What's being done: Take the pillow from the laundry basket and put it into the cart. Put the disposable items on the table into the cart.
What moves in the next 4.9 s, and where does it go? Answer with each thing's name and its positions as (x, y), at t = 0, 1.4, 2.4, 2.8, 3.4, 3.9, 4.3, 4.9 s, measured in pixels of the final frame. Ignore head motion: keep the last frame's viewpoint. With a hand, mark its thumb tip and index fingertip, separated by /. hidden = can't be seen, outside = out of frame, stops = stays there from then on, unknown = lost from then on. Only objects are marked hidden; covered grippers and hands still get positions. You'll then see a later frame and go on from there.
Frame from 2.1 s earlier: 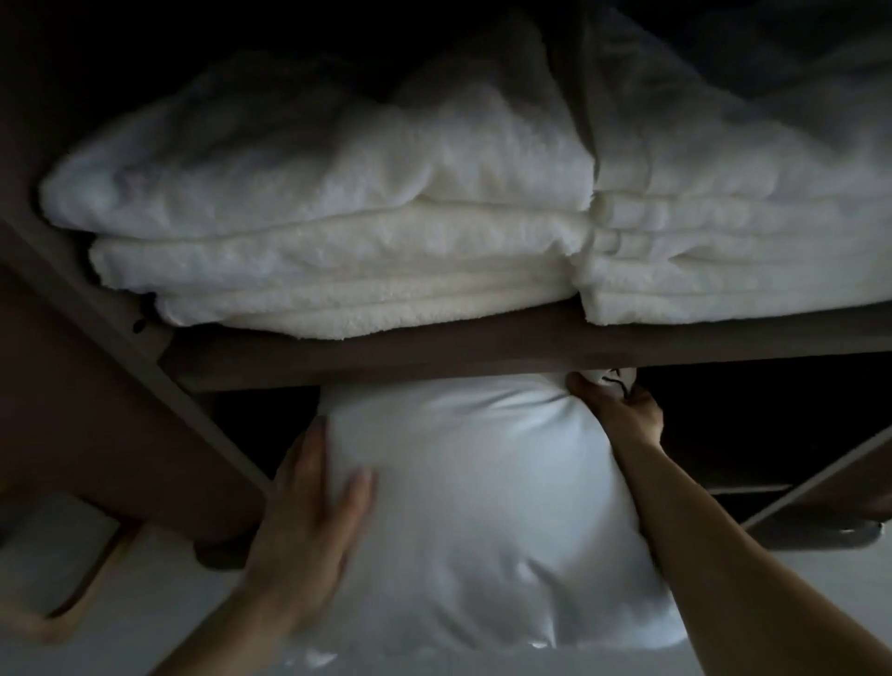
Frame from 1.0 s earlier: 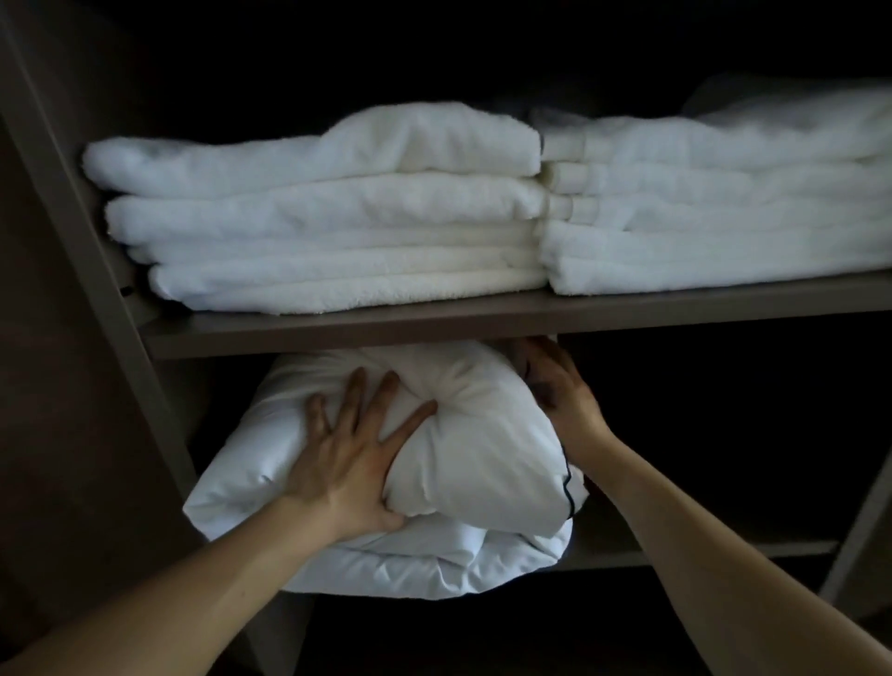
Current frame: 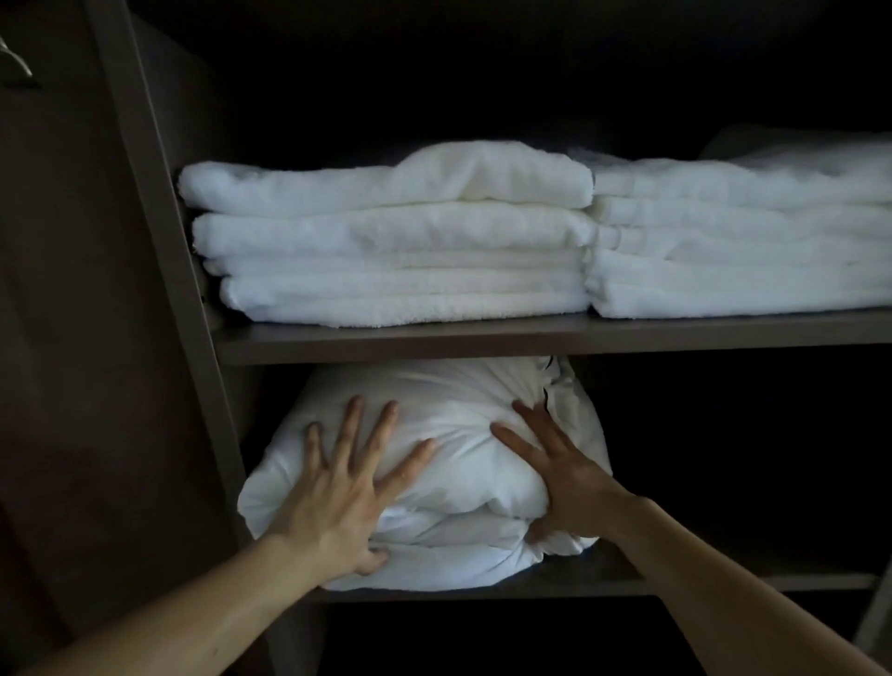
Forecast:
white pillow: (425, 474) (465, 513) stops

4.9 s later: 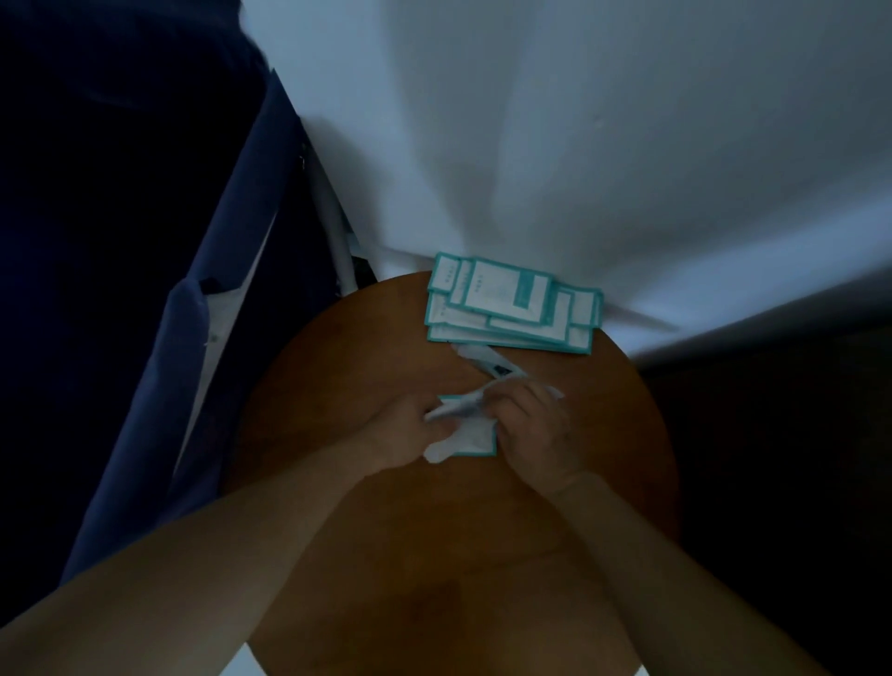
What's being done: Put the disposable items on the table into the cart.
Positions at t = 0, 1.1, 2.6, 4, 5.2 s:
translucent toiletry packet with dark label: (502, 369) (482, 428) hidden hidden hidden
translucent toiletry packet with dark label: (470, 404) (385, 461) hidden hidden hidden
left hand: (455, 420)/(443, 433) (369, 473)/(400, 441) unknown
right hand: (500, 408)/(489, 399) (502, 462)/(510, 445) unknown

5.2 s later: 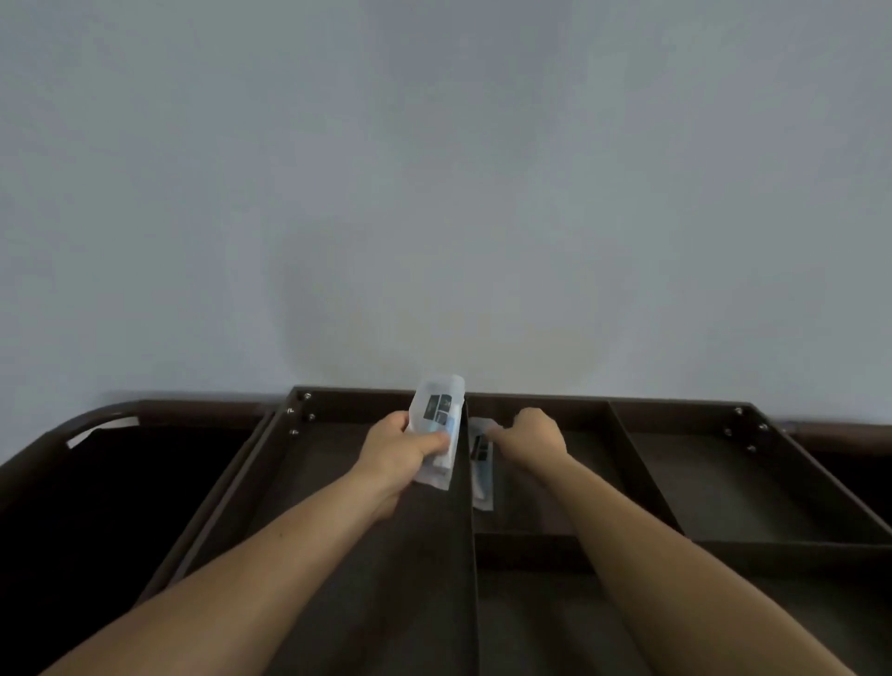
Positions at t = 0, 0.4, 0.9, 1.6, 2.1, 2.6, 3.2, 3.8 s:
translucent toiletry packet with dark label: (436, 429) (495, 436) (513, 467) stops
left hand: (449, 438)/(439, 422) (507, 449)/(505, 431) (423, 450)/(412, 444) (376, 488)/(345, 458) outside outside outside outside
right hand: (486, 426)/(507, 448) (496, 412)/(496, 410) (511, 454)/(527, 459) (468, 430)/(494, 413) (70, 532)/(155, 453) outside outside outside

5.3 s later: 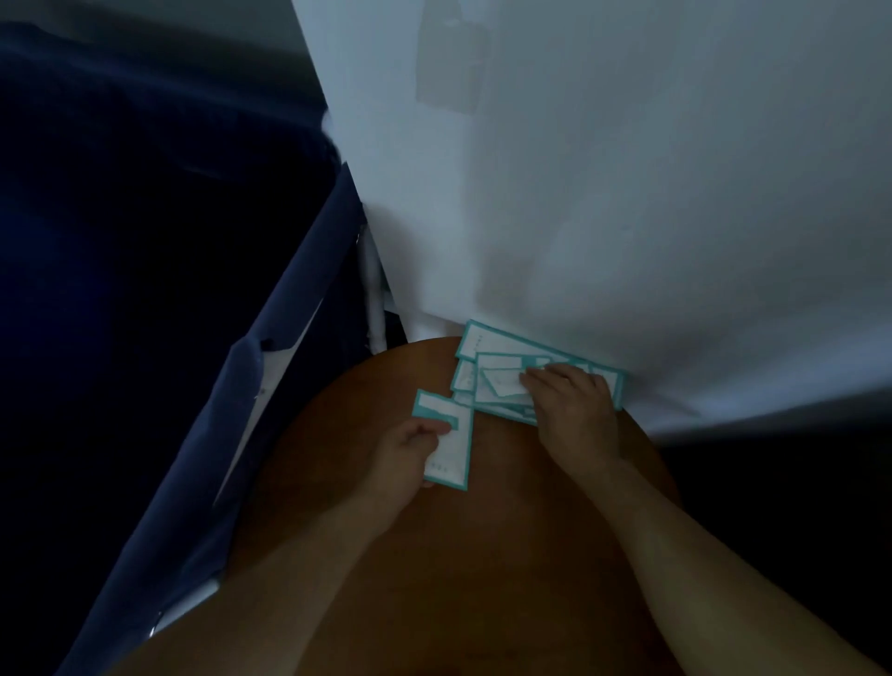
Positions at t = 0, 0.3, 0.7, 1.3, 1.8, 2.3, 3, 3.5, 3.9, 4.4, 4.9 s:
small white and teal sachet: (443, 439) (435, 440) (419, 462) (384, 554) hidden hidden hidden hidden hidden hidden hidden
small white and teal sachet: (519, 382) (467, 450) (459, 452) (508, 595) hidden hidden hidden hidden hidden hidden hidden
left hand: (436, 435)/(452, 430) (448, 434)/(454, 433) (438, 468)/(431, 449) (375, 578)/(314, 449) unknown
right hand: (540, 397)/(525, 380) (493, 437)/(479, 439) (486, 426)/(485, 433) (493, 574)/(522, 566) unknown

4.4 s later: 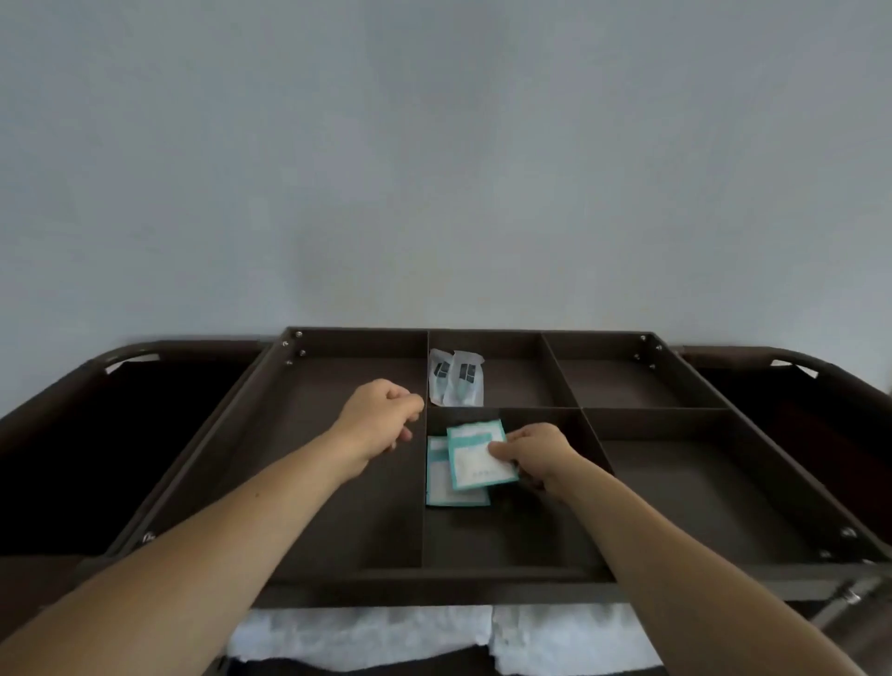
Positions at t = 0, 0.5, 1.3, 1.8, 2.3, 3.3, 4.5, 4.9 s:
small white and teal sachet: (479, 454) (485, 472) hidden hidden hidden hidden hidden hidden
small white and teal sachet: (69, 511) (69, 511) (69, 511) (69, 511) (69, 511) (55, 524) outside outside
small white and teal sachet: (102, 505) (102, 505) (102, 505) (102, 505) hidden hidden (20, 520) outside
left hand: (416, 402)/(416, 409) (345, 423)/(344, 423) outside outside outside (7, 514)/(14, 509) outside outside
right hand: (493, 450)/(500, 452) (498, 465)/(510, 467) outside outside outside (57, 512)/(87, 501) (16, 513)/(24, 506) outside

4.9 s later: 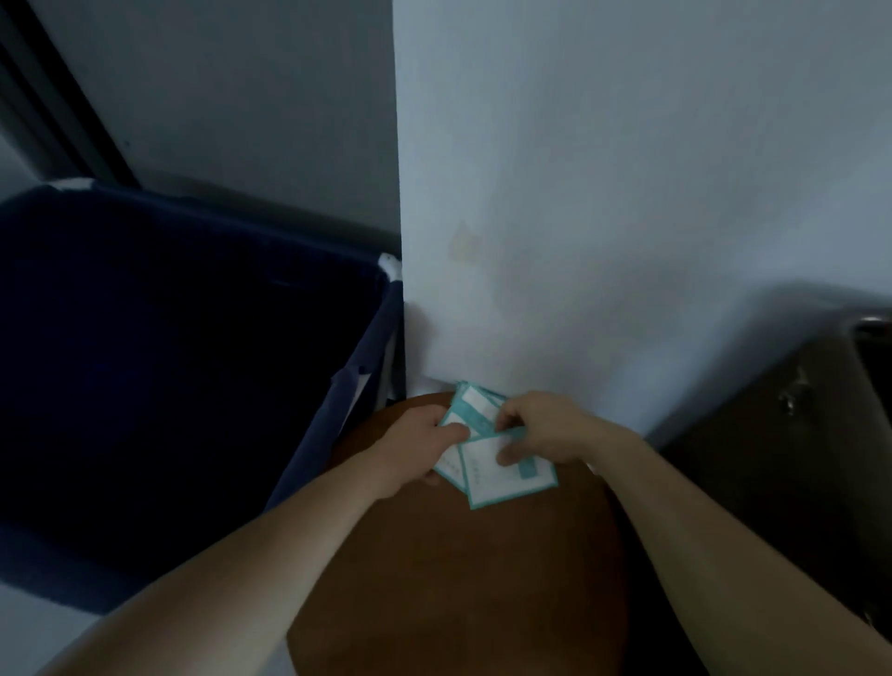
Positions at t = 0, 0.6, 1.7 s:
small white and teal sachet: (467, 425) (708, 442) outside
small white and teal sachet: (507, 468) outside hidden
left hand: (465, 430)/(467, 433) (774, 525)/(772, 504) unknown
right hand: (500, 460)/(498, 434) outside unknown

